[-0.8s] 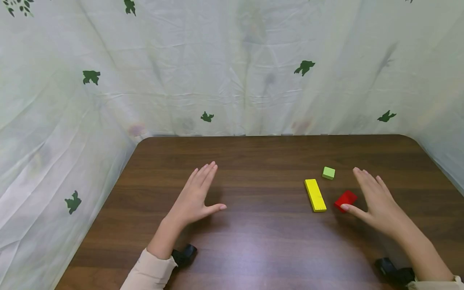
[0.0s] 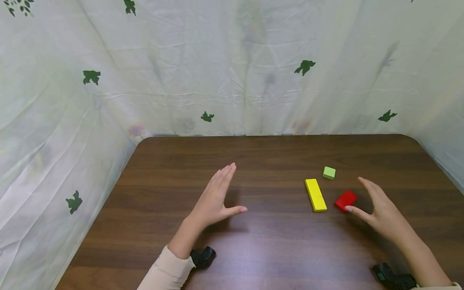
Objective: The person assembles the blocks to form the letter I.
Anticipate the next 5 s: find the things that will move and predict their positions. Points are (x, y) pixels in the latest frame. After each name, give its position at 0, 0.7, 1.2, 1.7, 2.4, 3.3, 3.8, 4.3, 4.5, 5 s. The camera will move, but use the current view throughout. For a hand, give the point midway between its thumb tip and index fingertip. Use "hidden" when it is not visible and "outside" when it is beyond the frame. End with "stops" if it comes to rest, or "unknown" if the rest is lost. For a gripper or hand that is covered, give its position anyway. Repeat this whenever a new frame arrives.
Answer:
long yellow block: (315, 195) (315, 195) (315, 195) (315, 195) (315, 195) (317, 195) (316, 197) (315, 195) (313, 194) (306, 192)
left hand: (234, 187) (260, 189) (278, 191) (298, 193) (313, 193) (310, 193) (311, 195) (308, 193) (307, 192) (300, 191)

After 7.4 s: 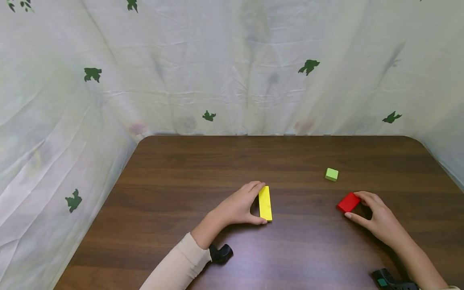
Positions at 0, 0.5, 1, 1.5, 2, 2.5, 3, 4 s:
red rectangular block: (348, 203) (348, 203) (348, 203) (349, 202) (346, 197) (336, 195) (317, 199) (288, 217)
right hand: (343, 205) (343, 205) (343, 205) (344, 205) (339, 200) (329, 198) (312, 202) (282, 218)

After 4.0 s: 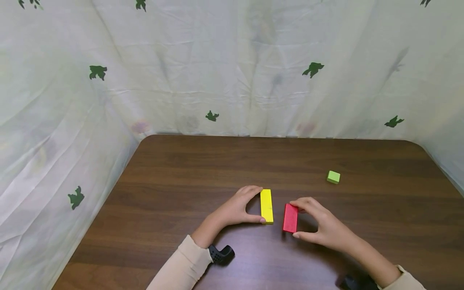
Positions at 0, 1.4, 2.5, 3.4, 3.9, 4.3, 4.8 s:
red rectangular block: (291, 218) (270, 240) (268, 237) stops
right hand: (285, 219) (263, 241) (263, 239) (263, 238) (263, 237) (273, 220) (296, 189)

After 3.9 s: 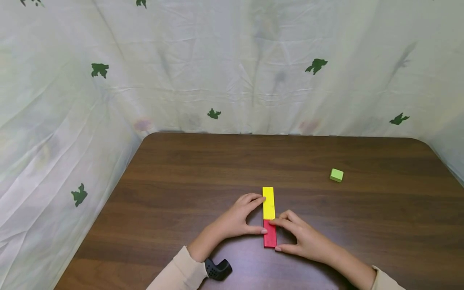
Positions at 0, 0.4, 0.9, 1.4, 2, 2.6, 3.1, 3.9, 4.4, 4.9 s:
small green cube: (336, 175) (336, 175) (336, 175) (336, 175) (336, 175) (336, 175) (337, 174) (322, 166) (304, 163) (291, 165)
right hand: (265, 235) (275, 218) (298, 188) (320, 171) (331, 172) (333, 175) (332, 173) (317, 167) (300, 164) (286, 166)

